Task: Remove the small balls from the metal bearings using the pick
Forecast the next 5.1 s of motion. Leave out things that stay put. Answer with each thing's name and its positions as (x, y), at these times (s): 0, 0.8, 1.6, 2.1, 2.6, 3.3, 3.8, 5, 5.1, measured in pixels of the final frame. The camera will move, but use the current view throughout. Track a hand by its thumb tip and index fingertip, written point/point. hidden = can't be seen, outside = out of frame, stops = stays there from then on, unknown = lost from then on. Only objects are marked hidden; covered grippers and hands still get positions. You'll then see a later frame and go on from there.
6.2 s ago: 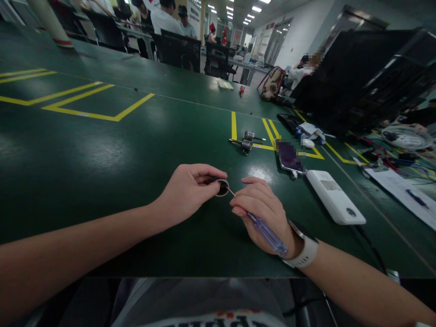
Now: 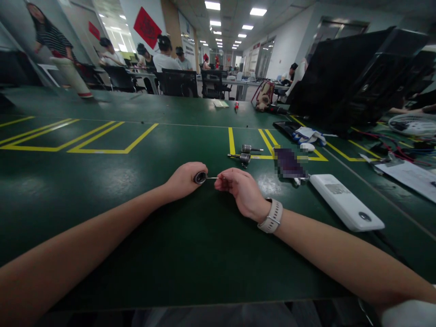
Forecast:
right hand: (223, 175)/(221, 178) (222, 178)/(218, 181) (226, 177)/(222, 180) (229, 177)/(227, 182) (228, 177)/(226, 182) (214, 187)/(210, 188) (212, 189)/(207, 190) (223, 178)/(219, 183) (223, 178)/(219, 184)

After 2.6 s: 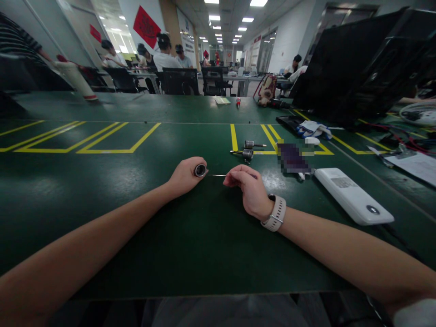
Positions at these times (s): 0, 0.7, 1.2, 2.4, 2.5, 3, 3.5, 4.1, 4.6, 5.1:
right hand: (231, 173)/(229, 177) (217, 182)/(213, 184) (215, 184)/(210, 186) (226, 174)/(222, 179) (226, 174)/(222, 179) (225, 175)/(222, 180) (222, 178)/(219, 183) (228, 173)/(225, 179) (232, 174)/(229, 180) (223, 176)/(217, 177)

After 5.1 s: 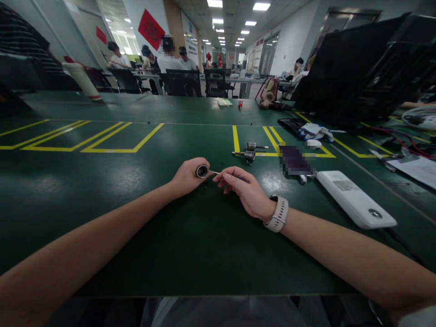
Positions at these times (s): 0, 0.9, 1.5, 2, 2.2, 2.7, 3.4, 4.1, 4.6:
pick with translucent purple handle: (225, 175) (227, 180) (227, 180) (227, 178) (228, 179) (230, 178) (241, 174) (241, 170) (230, 168)
cylindrical metal bearing: (202, 171) (204, 176) (205, 177) (205, 177) (204, 176) (203, 172) (203, 173) (207, 178) (195, 161)
left hand: (213, 174)/(206, 175) (209, 176)/(207, 178) (208, 176)/(207, 179) (208, 177)/(207, 180) (209, 175)/(207, 178) (208, 173)/(205, 175) (213, 176)/(208, 175) (223, 189)/(210, 179) (210, 160)/(197, 165)
right hand: (225, 176)/(220, 177) (224, 179)/(219, 185) (225, 178)/(222, 184) (231, 173)/(227, 178) (231, 174)/(228, 179) (233, 173)/(232, 180) (238, 170)/(236, 177) (232, 169)/(229, 167) (224, 172)/(222, 166)

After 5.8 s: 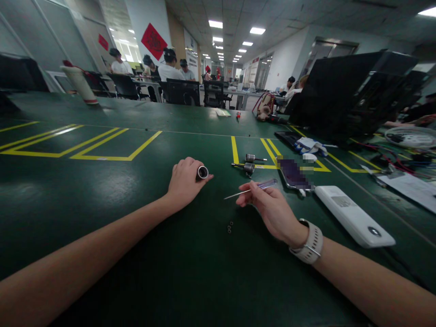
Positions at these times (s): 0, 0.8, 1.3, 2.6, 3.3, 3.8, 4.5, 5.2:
pick with translucent purple handle: (253, 189) (253, 203) (275, 206) (266, 257) (263, 259) (261, 263) (264, 257) (263, 204)
cylindrical metal bearing: (202, 173) (202, 180) (213, 193) (222, 208) (221, 208) (222, 208) (222, 208) (217, 198)
tiny metal ring: (232, 223) (232, 224) (231, 206) hidden hidden hidden hidden hidden
left hand: (212, 176)/(202, 173) (206, 181)/(210, 174) (214, 195)/(221, 185) (230, 210)/(233, 198) (231, 209)/(233, 198) (231, 209)/(233, 197) (230, 211)/(233, 197) (227, 202)/(222, 189)
right hand: (252, 181)/(242, 189) (242, 202)/(244, 213) (262, 203)/(254, 211) (239, 244)/(238, 245) (238, 247)/(238, 247) (235, 246)/(237, 246) (239, 246)/(237, 246) (252, 202)/(252, 210)

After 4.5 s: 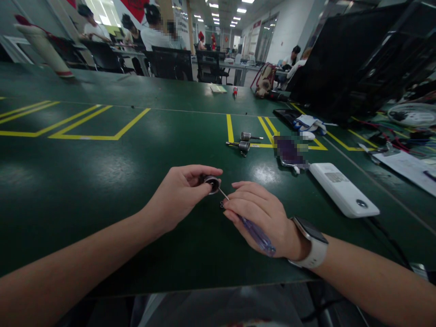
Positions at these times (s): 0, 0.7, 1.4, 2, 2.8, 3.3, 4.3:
pick with translucent purple handle: (251, 227) (254, 179) (247, 190) (254, 204) (254, 209) (248, 181) (254, 197)
cylindrical metal bearing: (211, 184) (206, 174) (209, 173) (212, 182) (209, 185) (202, 168) (213, 179)
tiny metal ring: (221, 203) (221, 203) (221, 201) (215, 181) hidden hidden hidden
left hand: (220, 186)/(224, 173) (216, 178)/(212, 165) (213, 176)/(216, 164) (218, 186)/(223, 172) (217, 185)/(221, 175) (208, 175)/(205, 161) (219, 182)/(217, 171)
right hand: (227, 218)/(224, 218) (242, 177)/(242, 185) (231, 190)/(233, 202) (234, 201)/(229, 203) (230, 204)/(226, 209) (237, 176)/(238, 186) (235, 195)/(227, 195)

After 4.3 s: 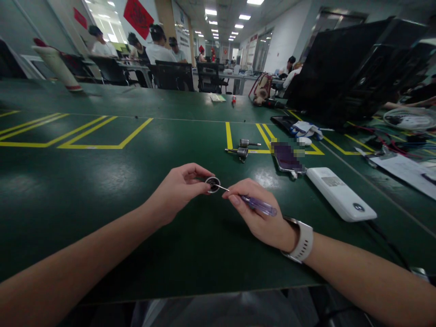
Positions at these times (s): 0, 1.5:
pick with translucent purple handle: (249, 202) (237, 194)
cylindrical metal bearing: (212, 184) (193, 159)
left hand: (217, 187)/(215, 178) (195, 168)/(197, 152)
right hand: (232, 199)/(224, 200) (222, 196)/(218, 196)

